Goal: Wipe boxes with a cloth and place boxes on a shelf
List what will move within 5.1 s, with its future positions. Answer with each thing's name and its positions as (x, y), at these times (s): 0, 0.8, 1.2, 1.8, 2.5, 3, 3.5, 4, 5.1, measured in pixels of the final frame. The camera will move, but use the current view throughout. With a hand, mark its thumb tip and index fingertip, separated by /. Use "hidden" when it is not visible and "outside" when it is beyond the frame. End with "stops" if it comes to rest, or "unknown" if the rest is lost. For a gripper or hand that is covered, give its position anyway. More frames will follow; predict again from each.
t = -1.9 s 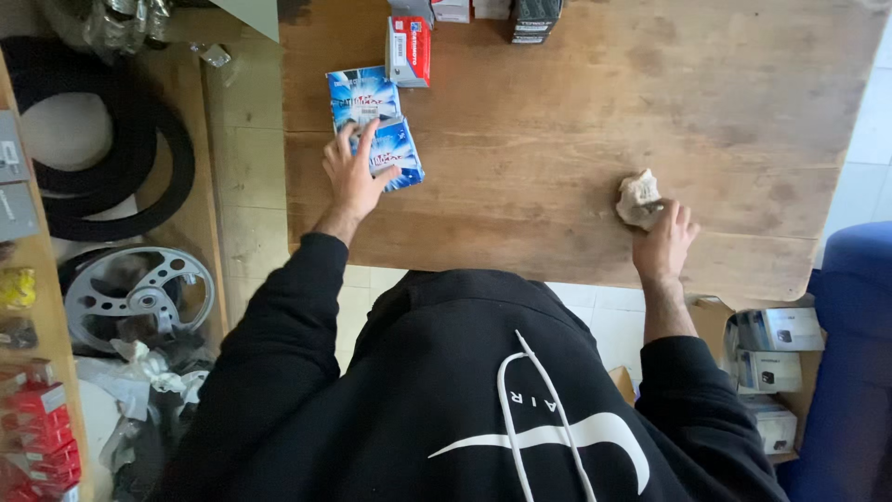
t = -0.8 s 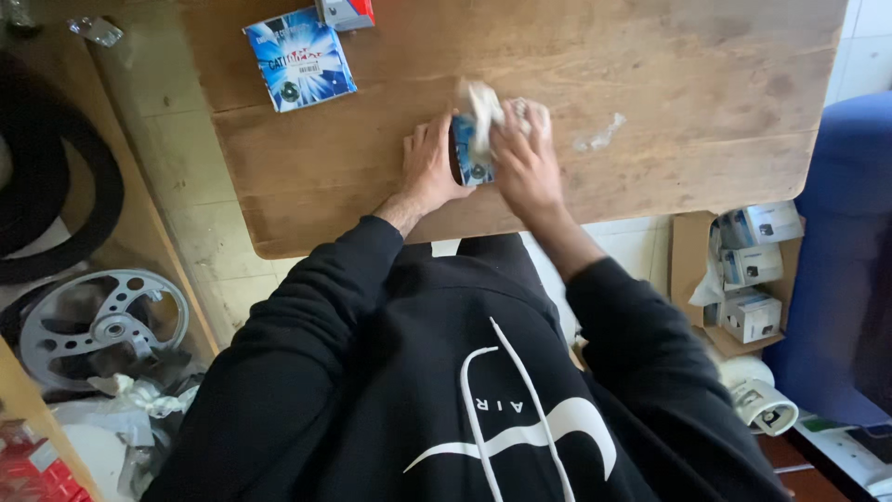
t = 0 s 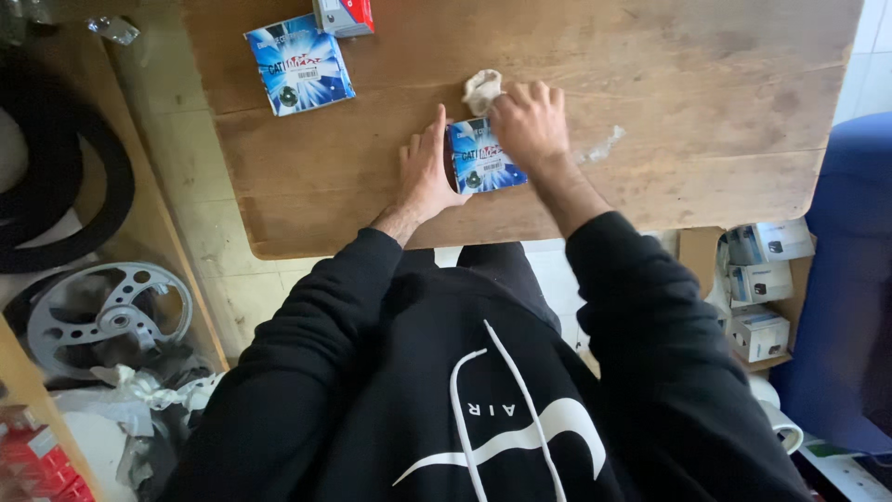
blue starburst box: (300, 64) (300, 64) (300, 64) (300, 64) (298, 59) (368, 187) (359, 192) (380, 188) (376, 176)
cream cloth: (485, 93) (554, 183) (490, 85) (534, 129) (518, 190) (378, 139) (381, 143) (384, 139) (382, 113)
left hand: (471, 194)/(439, 105) (487, 217)/(445, 132) (482, 186)/(487, 104) (491, 186)/(475, 104) (347, 111)/(266, 17) (372, 219)/(347, 142) (372, 221)/(342, 131) (397, 216)/(346, 172) (405, 200)/(322, 148)
right hand: (483, 110)/(495, 106) (550, 197)/(541, 197) (494, 109)/(489, 89) (523, 151)/(525, 151) (505, 204)/(525, 174) (379, 174)/(350, 163) (353, 200)/(333, 161) (363, 174)/(359, 151) (366, 169)/(343, 148)

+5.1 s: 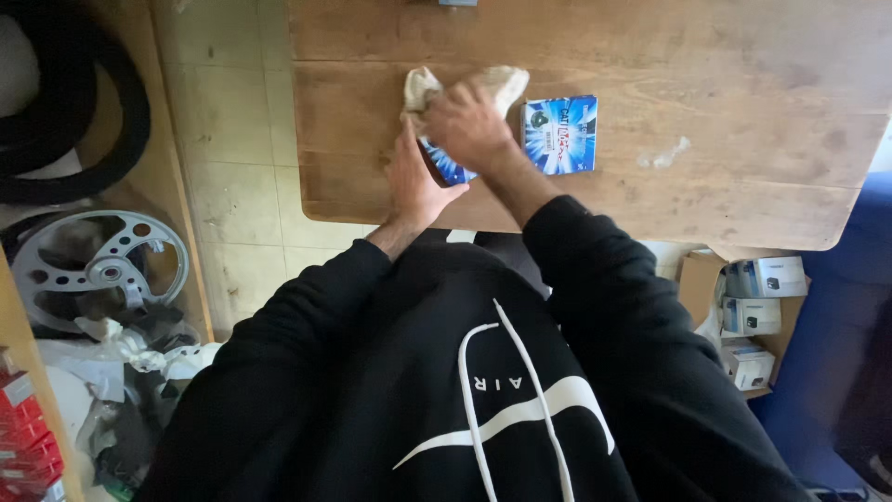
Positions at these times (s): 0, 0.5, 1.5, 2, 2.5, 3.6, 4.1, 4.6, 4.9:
blue starburst box: (560, 135) (560, 135) (567, 136) (525, 162) (452, 142) (450, 245) (268, 350) outside outside
blue starburst box: (449, 153) (451, 148) (436, 131) (436, 131) (428, 124) (429, 202) (264, 362) outside outside
cream cloth: (466, 93) (491, 103) (690, 158) stops
left hand: (471, 182)/(404, 117) (465, 190)/(416, 124) (545, 143)/(544, 85) (508, 174)/(498, 149) (443, 137)/(406, 101) (436, 233)/(387, 213) (319, 398)/(176, 349) outside outside
right hand: (442, 145)/(422, 121) (471, 125)/(490, 101) (550, 167)/(579, 167) (525, 176)/(568, 165) (448, 156)/(487, 135) (430, 256)/(445, 204) (259, 302)/(276, 302) outside/(29, 432) outside

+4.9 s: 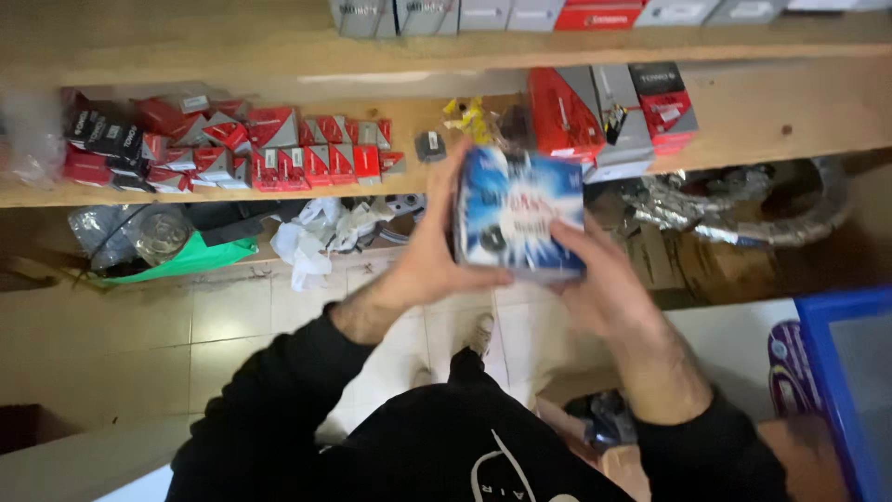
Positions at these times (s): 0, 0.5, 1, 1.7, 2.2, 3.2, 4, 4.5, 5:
blue starburst box: (521, 209) outside outside outside hidden hidden hidden hidden hidden
blue starburst box: (516, 271) outside outside (511, 34) hidden hidden hidden hidden hidden
left hand: (506, 281)/(462, 137) outside outside (491, 61)/outside (444, 231)/(456, 204) outside outside outside outside
right hand: (548, 222)/(538, 210) outside outside (523, 70)/outside (493, 224)/(511, 200) outside outside outside outside

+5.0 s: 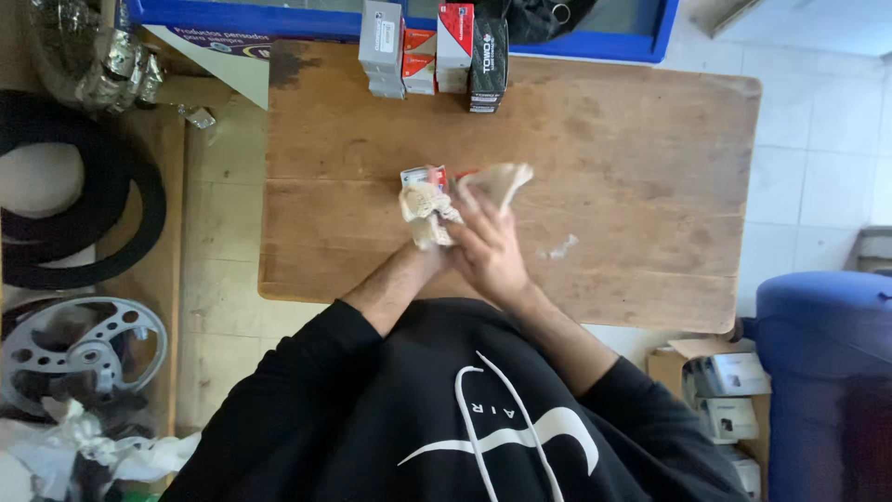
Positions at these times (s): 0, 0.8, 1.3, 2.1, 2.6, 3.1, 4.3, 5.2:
cream cloth: (460, 202) (454, 191) (494, 186) (436, 158) (464, 183) (442, 216) (521, 292) (477, 239)
small red and grey box: (461, 185) (418, 200) (381, 213) (371, 214) (379, 195) (351, 212) (402, 230) (371, 241)
small red and grey box: (422, 179) (422, 179) (422, 179) (422, 179) (422, 179) (422, 179) (422, 179) (459, 252)
left hand: (472, 203)/(471, 190) (463, 211)/(470, 213) (402, 173)/(446, 163) (414, 151)/(427, 151) (396, 135)/(442, 134) (391, 145)/(443, 166) (418, 258)/(419, 223) (480, 258)/(470, 241)
right hand: (439, 249)/(440, 221) (487, 223)/(482, 217) (509, 178)/(507, 204) (446, 196)/(432, 160) (425, 203)/(408, 178) (434, 229)/(413, 214) (519, 279)/(521, 267) (480, 254)/(502, 242)

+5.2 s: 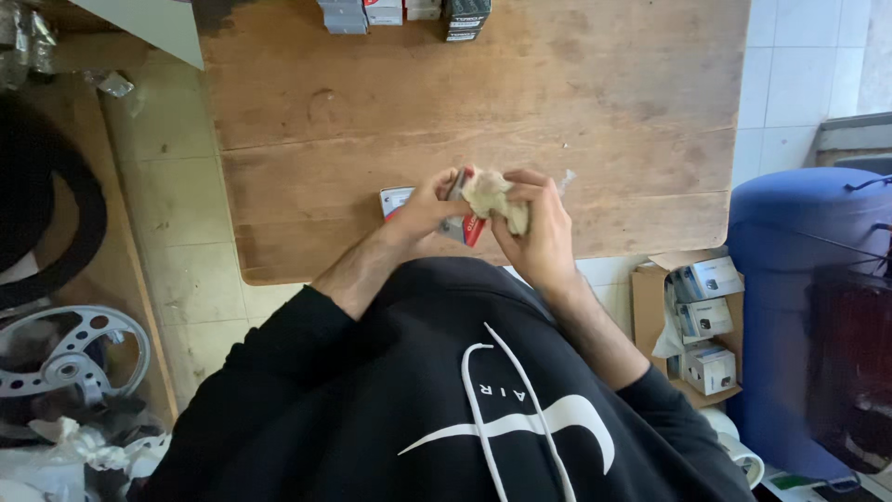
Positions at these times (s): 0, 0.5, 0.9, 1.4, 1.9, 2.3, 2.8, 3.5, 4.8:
cream cloth: (496, 198) (490, 172) (479, 204) (495, 178) (477, 184) (479, 188) (489, 189) (477, 189) (497, 134)
small red and grey box: (464, 209) (450, 211) (451, 195) (477, 222) (453, 166) (444, 163) (422, 160) (440, 190) (459, 185)
left hand: (486, 213)/(472, 195) (424, 156)/(455, 159) (421, 157)/(465, 161) (457, 196)/(477, 165) (414, 141)/(453, 119) (408, 132)/(442, 101) (393, 127)/(397, 92) (414, 141)/(442, 145) (491, 196)/(456, 160)
right hand: (494, 211)/(520, 196) (468, 212)/(465, 207) (466, 232)/(452, 233) (493, 194)/(480, 190) (463, 208)/(455, 208) (469, 200)/(461, 199) (477, 206)/(470, 195) (453, 231)/(458, 232) (484, 153)/(476, 141)

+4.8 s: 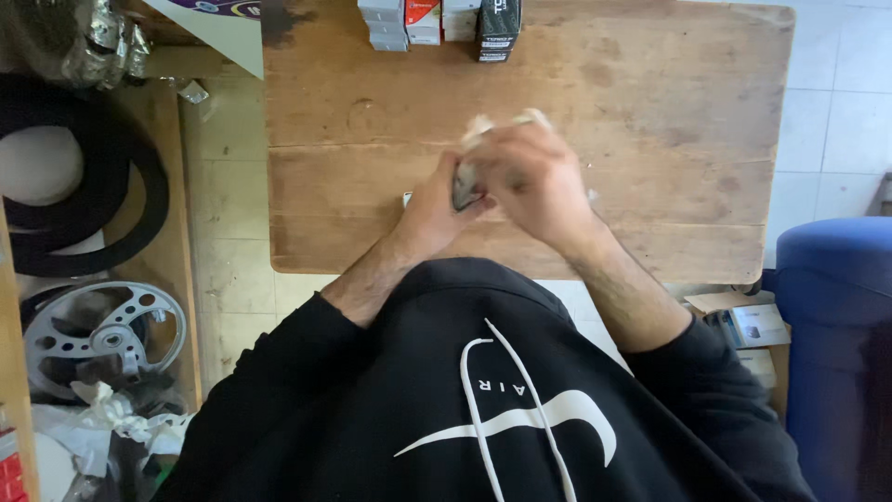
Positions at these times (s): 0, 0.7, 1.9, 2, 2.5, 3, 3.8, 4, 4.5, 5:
cream cloth: (502, 137) (466, 173) (524, 250) (524, 254) (529, 271) (539, 278) (476, 193) (480, 181) (496, 176) (503, 176)
small red and grey box: (408, 201) hidden (426, 205) (399, 177) (367, 157) stops
small red and grey box: (467, 185) (429, 128) (422, 196) (395, 170) (363, 152) stops
grey box with red side: (382, 8) (382, 8) (382, 8) (382, 8) (382, 8) outside (464, 194) (459, 212) (472, 220) (460, 210)
left hand: (501, 202)/(471, 166) (428, 118)/(439, 112) (416, 208)/(425, 181) (393, 178)/(399, 159) (404, 16)/outside (372, 7)/outside (428, 163)/(477, 165) (436, 170)/(495, 180) (494, 242)/(478, 189) (492, 227)/(480, 185)
right hand: (490, 155)/(481, 141) (456, 176)/(457, 165) (520, 239)/(524, 229) (519, 243)/(524, 232) (529, 257)/(531, 253) (539, 264)/(541, 261) (446, 224)/(435, 217) (455, 217)/(445, 209) (475, 200)/(465, 189) (495, 181)/(484, 169)

